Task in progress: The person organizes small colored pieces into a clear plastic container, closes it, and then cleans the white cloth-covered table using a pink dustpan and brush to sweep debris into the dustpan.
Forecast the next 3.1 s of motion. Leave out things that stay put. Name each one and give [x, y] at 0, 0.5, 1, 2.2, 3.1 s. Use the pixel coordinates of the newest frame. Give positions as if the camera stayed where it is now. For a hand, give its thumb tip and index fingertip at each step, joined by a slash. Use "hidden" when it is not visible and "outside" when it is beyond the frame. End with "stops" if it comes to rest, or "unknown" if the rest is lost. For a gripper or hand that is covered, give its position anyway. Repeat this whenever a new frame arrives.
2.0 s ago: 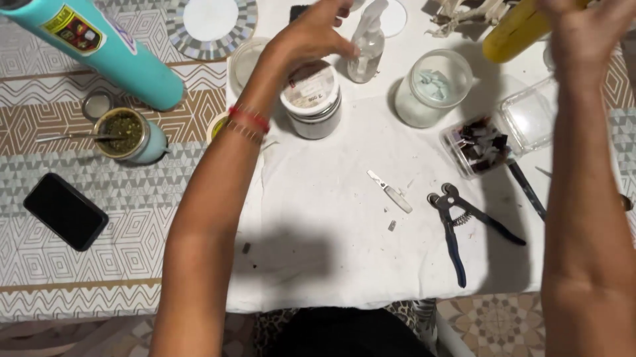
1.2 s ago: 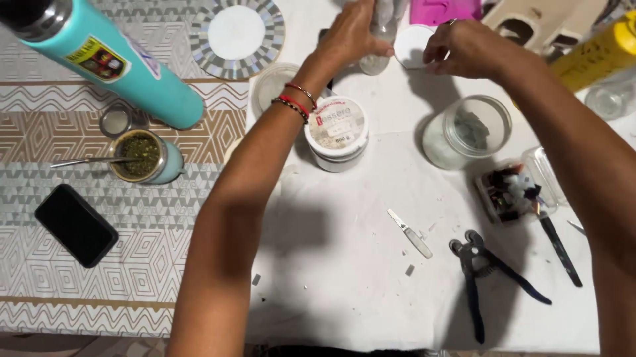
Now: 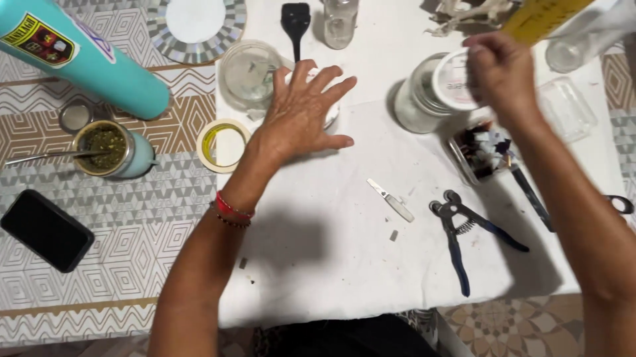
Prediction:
white Tessere jar lid: [461, 80] [433, 96] hidden hidden hidden
jar of pale green tiles: [425, 97] [425, 97] [412, 111] [398, 88] [398, 88]
left hand: [349, 146]/[354, 79] [349, 146]/[355, 79] [332, 147]/[355, 70] [385, 162]/[391, 136] [398, 202]/[388, 209]
right hand: [475, 46]/[467, 46] [398, 107]/[410, 55] [402, 94]/[422, 84] [422, 108]/[431, 71] [443, 205]/[448, 194]

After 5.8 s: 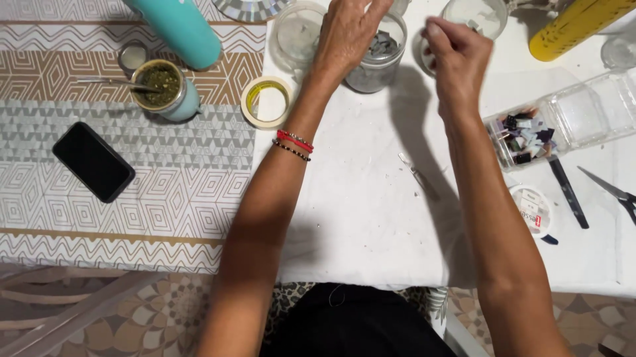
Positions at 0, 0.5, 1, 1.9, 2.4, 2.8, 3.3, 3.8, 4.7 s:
white Tessere jar lid: [529, 211] [529, 211] [529, 211] [529, 211] [529, 211] [529, 211] [529, 211] [529, 211] [494, 4]
small metal tweezers: [418, 177] [418, 177] [415, 178] [453, 146] stops
clear hinged plastic container: [522, 138] [522, 138] [522, 138] [520, 132] [524, 130] [523, 129] [468, 124] [419, 134] [364, 140]
bunch of small colored mosaic tiles: [525, 137] [525, 137] [525, 137] [525, 137] [534, 131] [534, 130] [474, 123] [424, 133] [367, 139]
right hand: [429, 26]/[429, 16] [453, 178]/[447, 173] [427, 189]/[435, 189] outside [538, 146]/[585, 127] [547, 152]/[590, 134] [495, 122]/[497, 108] [468, 181]/[482, 143] [465, 19]/outside

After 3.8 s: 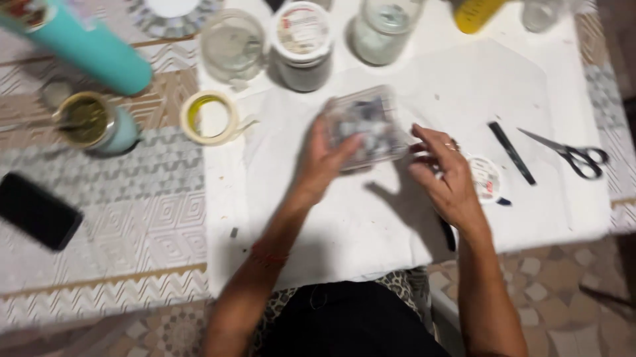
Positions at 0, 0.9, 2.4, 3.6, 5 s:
white Tessere jar lid: [482, 179] outside [385, 8] [387, 6] outside
jar of pale green tiles: [384, 28] [384, 28] [384, 28] [384, 28] [417, 9]
jar of gray tiles: [303, 60] [303, 60] [303, 60] [307, 53] [349, 23]
white jar lid marked 800 g: [301, 29] [301, 29] [301, 29] [303, 32] outside
clear hinged plastic container: [364, 128] [308, 143] [320, 141] outside [484, 21]
bunch of small colored mosaic tiles: [364, 128] [310, 143] [325, 149] outside [474, 89]
left hand: [362, 135]/[337, 101] [296, 150]/[279, 116] [308, 148]/[293, 118] [327, 47]/[273, 0] [405, 36]/outside
right hand: [408, 167]/[416, 128] [374, 14]/outside [359, 44]/outside [409, 24]/outside [400, 16]/outside

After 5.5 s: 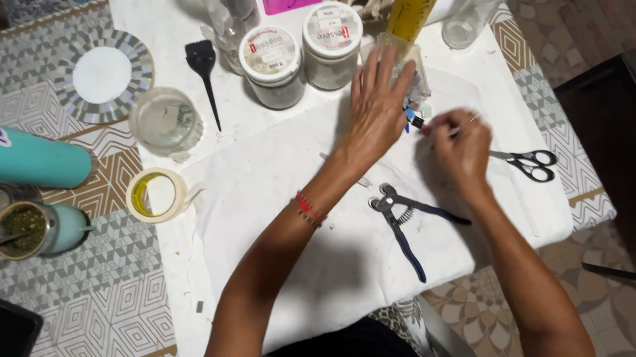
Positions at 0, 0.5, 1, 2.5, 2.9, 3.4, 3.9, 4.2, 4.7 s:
clear hinged plastic container: [402, 71] [396, 81] [349, 122] [281, 221] stops
bunch of small colored mosaic tiles: [414, 116] [407, 117] [395, 93] [419, 99] [383, 107] [301, 195] [408, 117] stops
left hand: [396, 109]/[411, 61] [394, 107]/[379, 75] [311, 136]/[298, 119] [269, 239]/[280, 238] [251, 211]/[253, 202] [217, 217]/[227, 209] [217, 220]/[228, 212] [282, 191]/[301, 177] [376, 115]/[385, 117]
right hand: [443, 127]/[429, 126] [385, 139]/[416, 66] [382, 140]/[391, 65] [399, 64]/[400, 76] [350, 107]/[350, 111] [278, 184]/[276, 192] [342, 152]/[339, 149] [426, 117]/[413, 97] [467, 61]/[473, 57]

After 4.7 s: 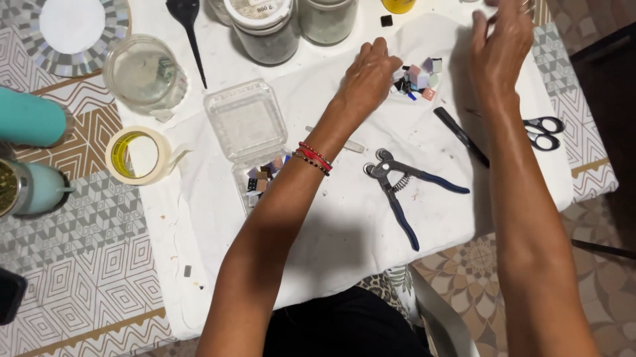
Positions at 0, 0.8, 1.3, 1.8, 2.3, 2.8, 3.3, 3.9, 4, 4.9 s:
bunch of small colored mosaic tiles: [417, 79] [417, 79] [420, 75] [335, 133] [387, 78] [398, 77] [417, 82] [416, 72] [421, 78] [420, 84]
left hand: [378, 74]/[388, 76] [360, 67]/[358, 62] [277, 169]/[282, 166] [236, 173]/[252, 158] [273, 145]/[291, 126] [361, 89]/[360, 80] [338, 90]/[361, 78] [386, 49]/[384, 56] [411, 65]/[396, 54] [406, 72]/[397, 60]
right hand: [482, 12]/[489, 6] [421, 67]/[424, 62] [423, 54]/[429, 47] [326, 128]/[328, 118] [364, 104]/[360, 89] [377, 80]/[376, 73] [449, 50]/[446, 43] [414, 83]/[412, 90] [441, 56]/[441, 67] [422, 64]/[432, 65]

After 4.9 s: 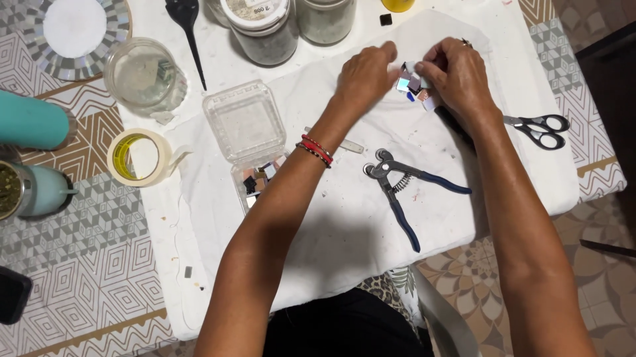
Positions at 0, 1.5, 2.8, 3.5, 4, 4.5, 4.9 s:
bunch of small colored mosaic tiles: [414, 84] [400, 95] [418, 88] [415, 103] [415, 103] [432, 100] [424, 101]
left hand: [402, 73]/[392, 61] [243, 170]/[230, 147] [344, 87]/[358, 92] [253, 178]/[263, 165] [256, 168]/[269, 138] [402, 96]/[437, 73] [393, 84]/[405, 93]
right hand: [416, 64]/[427, 65] [351, 114]/[341, 104] [410, 91]/[412, 86] [306, 165]/[305, 151] [336, 145]/[325, 136] [419, 120]/[425, 98] [425, 110]/[427, 106]

